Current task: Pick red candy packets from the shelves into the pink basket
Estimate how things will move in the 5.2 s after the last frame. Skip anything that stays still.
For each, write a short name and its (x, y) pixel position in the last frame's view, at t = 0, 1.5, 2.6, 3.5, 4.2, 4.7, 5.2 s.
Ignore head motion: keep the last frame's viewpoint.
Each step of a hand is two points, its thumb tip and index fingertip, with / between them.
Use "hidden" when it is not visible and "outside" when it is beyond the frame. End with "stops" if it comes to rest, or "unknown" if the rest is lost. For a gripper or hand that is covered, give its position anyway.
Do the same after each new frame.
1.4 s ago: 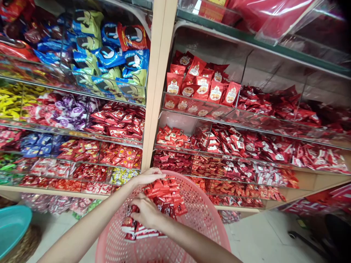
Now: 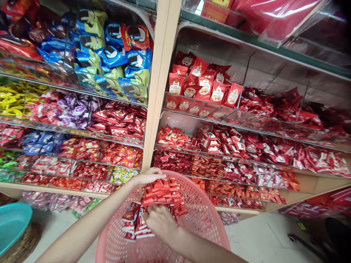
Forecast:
pink plastic basket: (163, 226) (165, 217) (160, 224) (161, 225) (161, 224) (163, 217) (164, 215)
red candy packet with white ends: hidden (190, 143) (171, 178) hidden (164, 207) hidden hidden
right hand: (151, 219)/(149, 219) (183, 146)/(188, 140) (174, 173)/(169, 173) unknown

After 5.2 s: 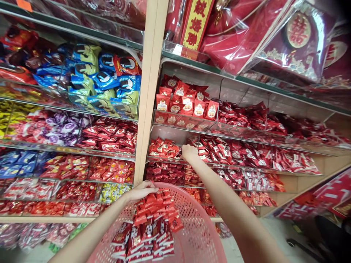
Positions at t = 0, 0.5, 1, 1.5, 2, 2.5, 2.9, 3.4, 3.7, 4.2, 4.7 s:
pink plastic basket: (158, 233) (160, 231) (159, 234) (158, 237) (158, 246) (158, 245) (155, 244) (155, 240) (156, 236) (158, 235) (158, 234)
red candy packet with white ends: hidden hidden (182, 149) (185, 153) (162, 188) (160, 217) (158, 223) (156, 225) hidden hidden hidden
right hand: (179, 155)/(182, 151) (180, 148)/(182, 145) (179, 148)/(184, 145) (184, 149)/(185, 153) (169, 185)/(170, 189) (159, 203)/(160, 205) (156, 210)/(155, 214) (155, 213)/(155, 219) (155, 208)/(156, 213) (183, 157)/(184, 158) (180, 158)/(183, 159)

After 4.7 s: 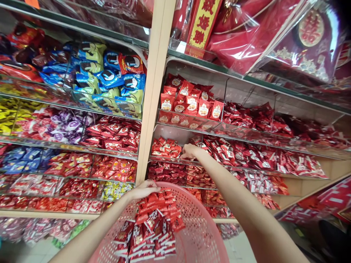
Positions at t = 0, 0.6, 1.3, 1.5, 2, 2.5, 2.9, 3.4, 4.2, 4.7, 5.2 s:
pink plastic basket: (160, 233) (160, 233) (158, 241) (157, 244) (159, 244) (159, 243) (159, 243) (159, 243) (159, 244) (158, 243) (156, 237)
red candy packet with white ends: hidden (183, 149) (169, 181) (159, 202) (139, 237) (137, 238) (137, 235) (134, 237) hidden hidden hidden
right hand: (182, 158)/(185, 158) (182, 152)/(184, 151) (169, 173)/(164, 181) (157, 195)/(157, 204) (136, 236)/(137, 230) (125, 254)/(137, 229) (132, 253)/(135, 231) (131, 256)/(133, 233) (153, 226)/(150, 223) (158, 236)/(156, 235) (153, 218)/(156, 211)

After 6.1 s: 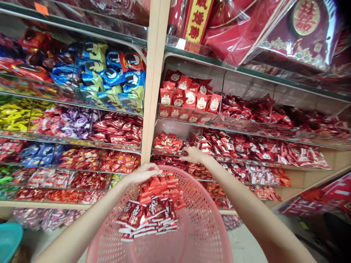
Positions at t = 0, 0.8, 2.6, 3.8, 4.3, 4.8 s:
pink plastic basket: (160, 223) (158, 217) (158, 220) (159, 218) (160, 214) (160, 215)
red candy packet with white ends: (184, 153) (185, 149) (163, 202) hidden hidden hidden
right hand: (180, 159)/(183, 154) (183, 153)/(181, 149) (159, 212)/(164, 199) (171, 182)/(173, 181) (187, 144)/(186, 142) (187, 142)/(185, 143)

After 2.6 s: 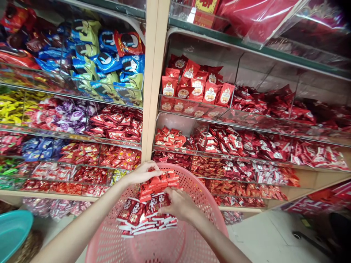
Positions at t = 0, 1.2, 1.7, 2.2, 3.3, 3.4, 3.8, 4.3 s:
red candy packet with white ends: hidden hidden hidden hidden (167, 173) (169, 171) (167, 172) (153, 192)
right hand: (159, 212)/(164, 198) (172, 182)/(174, 181) (191, 140)/(190, 138) (190, 138)/(188, 139) (178, 174)/(178, 176) (180, 172)/(180, 175) (179, 180)/(177, 177) (164, 201)/(160, 189)

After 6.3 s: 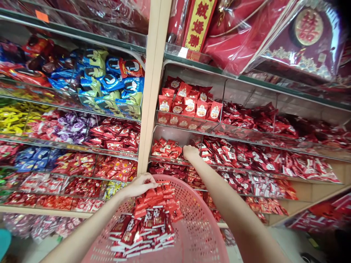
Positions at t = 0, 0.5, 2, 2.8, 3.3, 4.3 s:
pink plastic basket: (156, 229) (155, 230) (154, 236) (153, 236) (155, 230) (155, 231)
red candy packet with white ends: hidden (186, 152) (154, 219) (157, 216) hidden hidden
right hand: (182, 153)/(185, 151) (190, 150)/(188, 148) (158, 217)/(160, 217) (159, 206)/(161, 209) (186, 150)/(184, 148) (186, 161)/(186, 165)

